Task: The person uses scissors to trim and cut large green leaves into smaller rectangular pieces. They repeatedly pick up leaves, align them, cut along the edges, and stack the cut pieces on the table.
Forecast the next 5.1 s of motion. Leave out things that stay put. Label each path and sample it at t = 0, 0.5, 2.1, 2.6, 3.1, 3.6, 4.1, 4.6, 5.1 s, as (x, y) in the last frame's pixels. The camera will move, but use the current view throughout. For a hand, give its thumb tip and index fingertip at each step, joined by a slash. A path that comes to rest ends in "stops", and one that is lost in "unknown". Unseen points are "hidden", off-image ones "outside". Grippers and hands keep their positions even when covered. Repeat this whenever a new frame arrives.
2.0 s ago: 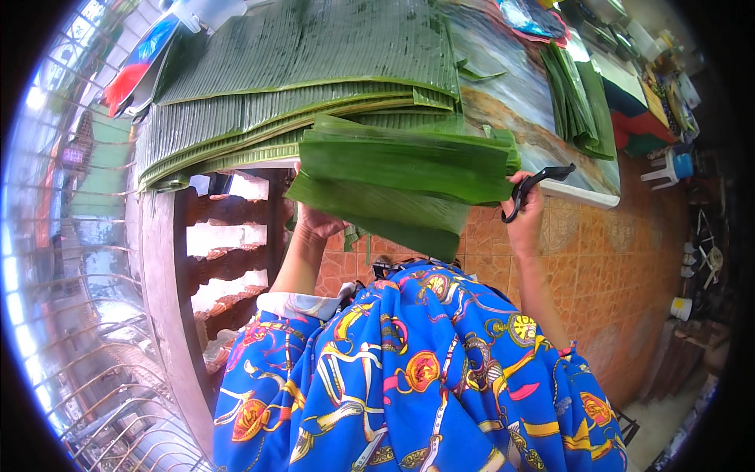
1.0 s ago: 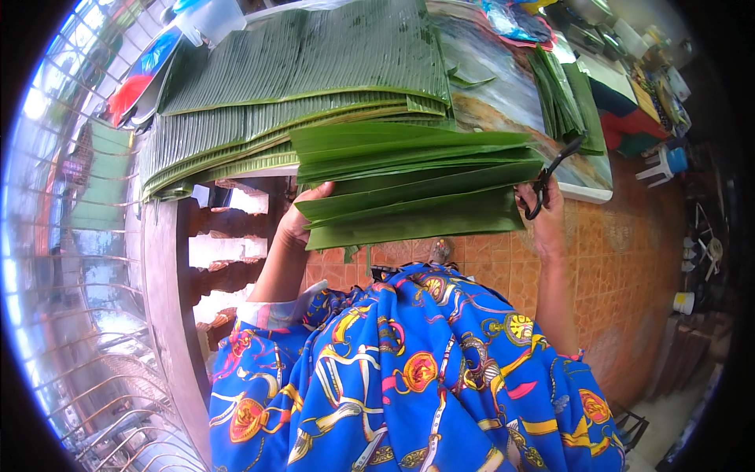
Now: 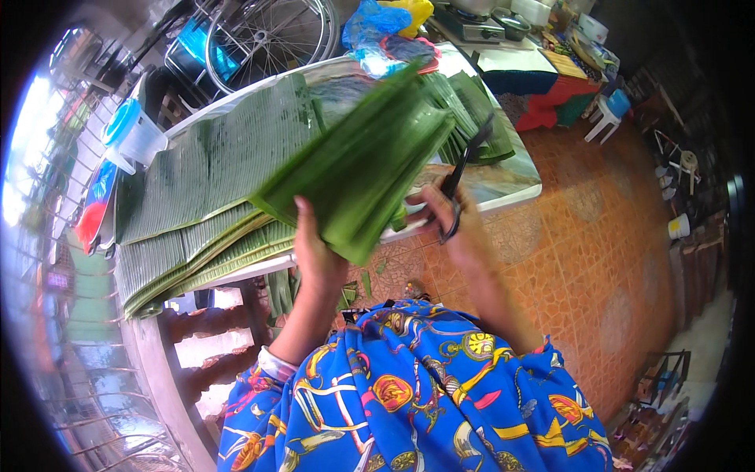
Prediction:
black scissors: (455, 179) (383, 183) (433, 156) stops
stack of cut banana leaves: (356, 159) (161, 214) (172, 277) (174, 216) (181, 155) (437, 35) (458, 97) (462, 109) (466, 118)
small banana leaf scrap: (410, 182) (410, 182) (370, 266) hidden hidden hidden hidden hidden hidden
left hand: (299, 205)/(320, 184) (153, 291)/(155, 272) (161, 352)/(158, 326) (150, 310)/(152, 282) (144, 259)/(146, 230) (408, 57)/(418, 54) (454, 115)/(446, 123) (491, 129)/(450, 119) (468, 127)/(422, 108)
right hand: (427, 186)/(436, 187) (380, 203)/(399, 178) (372, 247)/(376, 239) (493, 121)/(495, 115) (483, 135)/(485, 109) (493, 133)/(495, 111) (499, 135)/(497, 129) (492, 137)/(488, 142) (493, 150)/(492, 148)

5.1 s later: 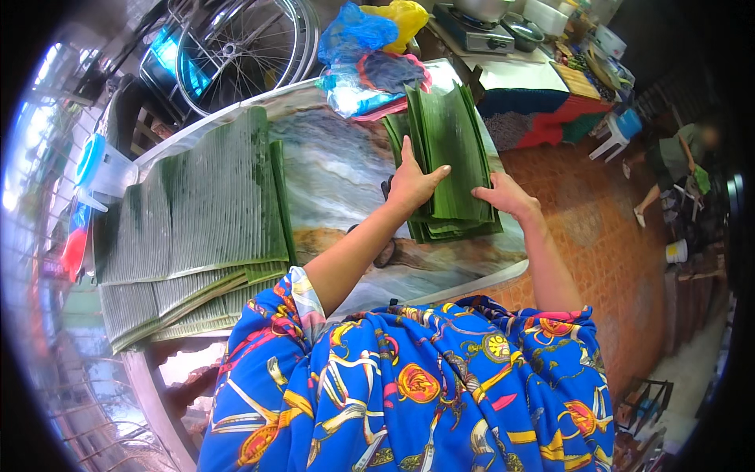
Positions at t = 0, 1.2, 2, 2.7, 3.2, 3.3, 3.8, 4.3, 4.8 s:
stack of cut banana leaves: (448, 153) (508, 117) (473, 155) (469, 170) (471, 174) (473, 172) (462, 169) (466, 156) (465, 172)
left hand: (447, 170)/(401, 139) (463, 158)/(452, 121) (458, 166)/(456, 166) (432, 158)/(441, 174) (426, 170)/(438, 178) (423, 160)/(431, 166) (407, 152)/(439, 162) (416, 141)/(426, 149) (430, 160)/(428, 166)
right hand: (474, 191)/(475, 186) (496, 164)/(500, 145) (500, 175)/(501, 163) (508, 205)/(498, 189) (503, 213)/(494, 191) (499, 213)/(494, 191) (484, 216)/(476, 195) (505, 170)/(495, 167) (497, 173)/(496, 166)

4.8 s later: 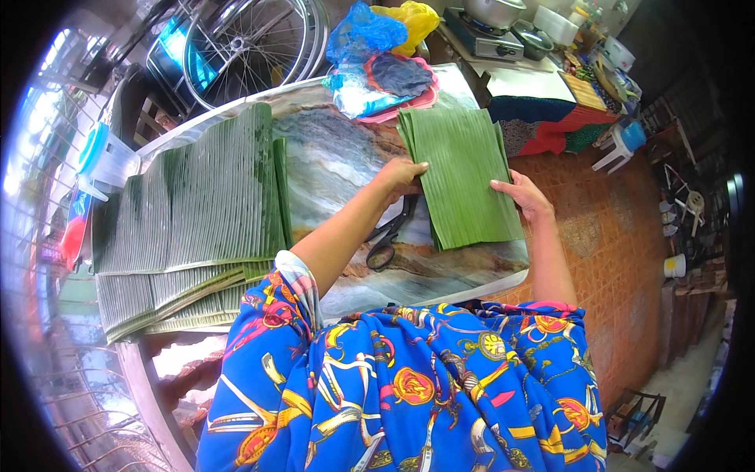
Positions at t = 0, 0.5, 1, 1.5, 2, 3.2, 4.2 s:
stack of cut banana leaves: (462, 177) (465, 175) (457, 220) stops
pink basket with cloth and plastic: (385, 86) (385, 86) (385, 86) (385, 86) (385, 86) (427, 111) (469, 158)
left hand: (428, 162)/(426, 168) (433, 177)/(417, 139) (451, 180)/(439, 148) (464, 229)/(449, 156) (463, 231)/(455, 162) (461, 230)/(444, 165) (451, 220)/(429, 160)
right hand: (494, 180)/(493, 173) (499, 179)/(503, 150) (495, 172)/(499, 147) (494, 170)/(501, 151) (497, 171)/(501, 152) (436, 164)/(433, 157) (483, 217)/(478, 204)

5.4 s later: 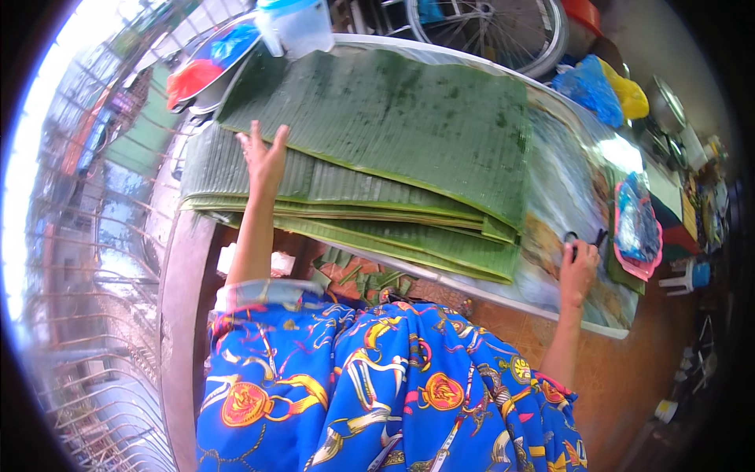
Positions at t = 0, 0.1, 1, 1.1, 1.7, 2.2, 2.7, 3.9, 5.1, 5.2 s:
black scissors: (586, 243) (584, 241) (584, 256) (585, 249) (540, 276) (498, 269) (493, 271) (480, 268) (558, 256) (561, 250)
large banana leaf: (377, 118) (375, 116) (336, 155) (406, 104) (414, 151) (417, 158) (417, 158) (401, 160) stops
left hand: (289, 134)/(257, 123) (244, 124)/(214, 131) (241, 95)/(232, 86) (398, 142)/(396, 115) (433, 221)/(455, 192) (435, 222)/(463, 199) (435, 223)/(460, 202) (459, 212)/(462, 217) (458, 198)/(461, 202) (459, 199)/(461, 202)
right hand: (570, 247)/(578, 242) (573, 244)/(581, 242) (580, 255)/(594, 250) (581, 258)/(594, 250) (560, 281)/(531, 275) (511, 265)/(482, 276) (506, 261)/(480, 282) (481, 264)/(473, 275) (548, 274)/(566, 251) (555, 265)/(575, 235)

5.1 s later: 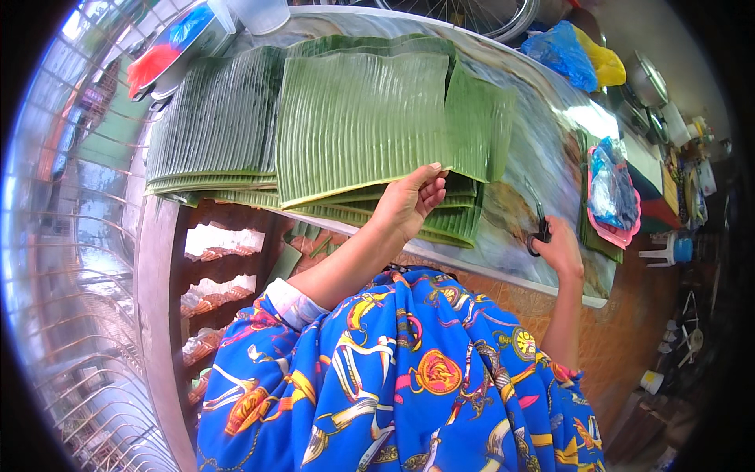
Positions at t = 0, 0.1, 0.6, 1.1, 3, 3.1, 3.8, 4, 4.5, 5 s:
pink basket with cloth and plastic: (613, 192) (613, 192) (613, 192) (613, 192) (613, 192) (613, 192) (613, 192) (613, 192) (594, 190) (583, 166)
large banana leaf: (372, 122) (373, 121) (367, 125) (371, 120) (407, 108) stops
narrow banana leaf piece: hidden hidden (481, 89) (600, 60) (575, 84) (578, 88) (493, 130) stops
left hand: (434, 165)/(437, 170) (434, 167)/(437, 170) (439, 172)/(441, 175) (433, 171)/(437, 174) (444, 209)/(461, 224) (445, 210)/(463, 224) (470, 187)/(473, 197) (550, 194)/(541, 198) (554, 191)/(549, 176) (535, 154)/(529, 151)
right hand: (530, 244)/(547, 221) (537, 235)/(557, 204) (527, 108)/(526, 102) (586, 115)/(581, 94) (580, 130)/(585, 121) (578, 131)/(583, 121) (608, 248)/(611, 251) (605, 240)/(610, 245) (599, 243)/(599, 248) (610, 237)/(612, 236)

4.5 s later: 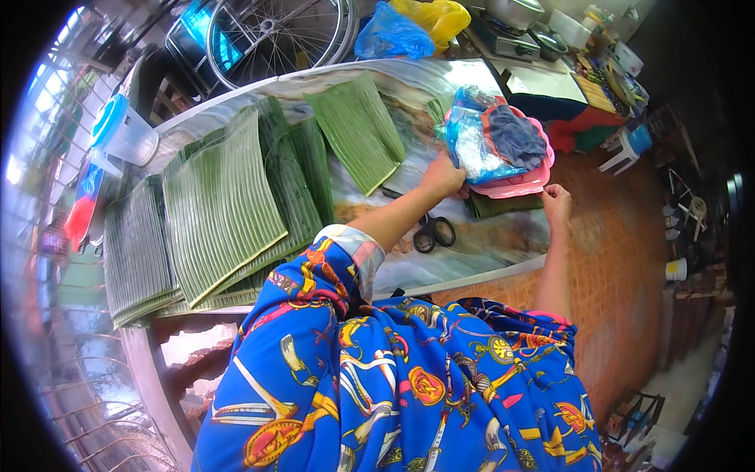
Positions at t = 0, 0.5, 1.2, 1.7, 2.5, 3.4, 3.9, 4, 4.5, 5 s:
pink basket with cloth and plastic: (500, 145) (476, 130) (368, 86) (353, 99) (368, 87) stops
rectangular banana leaf sheet: (510, 202) (502, 192) (492, 158) (472, 155) (250, 190) (278, 180) (276, 182) (274, 181) (278, 176) (280, 175)
left hand: (463, 169)/(453, 157) (427, 146)/(422, 146) (337, 124)/(328, 124) (371, 133)/(376, 152) (234, 218)/(223, 221) (259, 219)/(239, 201) (257, 217)/(239, 204) (252, 213)/(237, 204) (258, 208)/(237, 189) (258, 214)/(243, 196)
right hand: (539, 188)/(543, 192) (541, 178)/(543, 176) (554, 203)/(552, 191) (529, 160)/(525, 143) (307, 197)/(320, 179) (317, 134)/(324, 139) (438, 110)/(438, 116) (390, 121)/(395, 132) (321, 173)/(332, 167) (327, 171)/(335, 166)

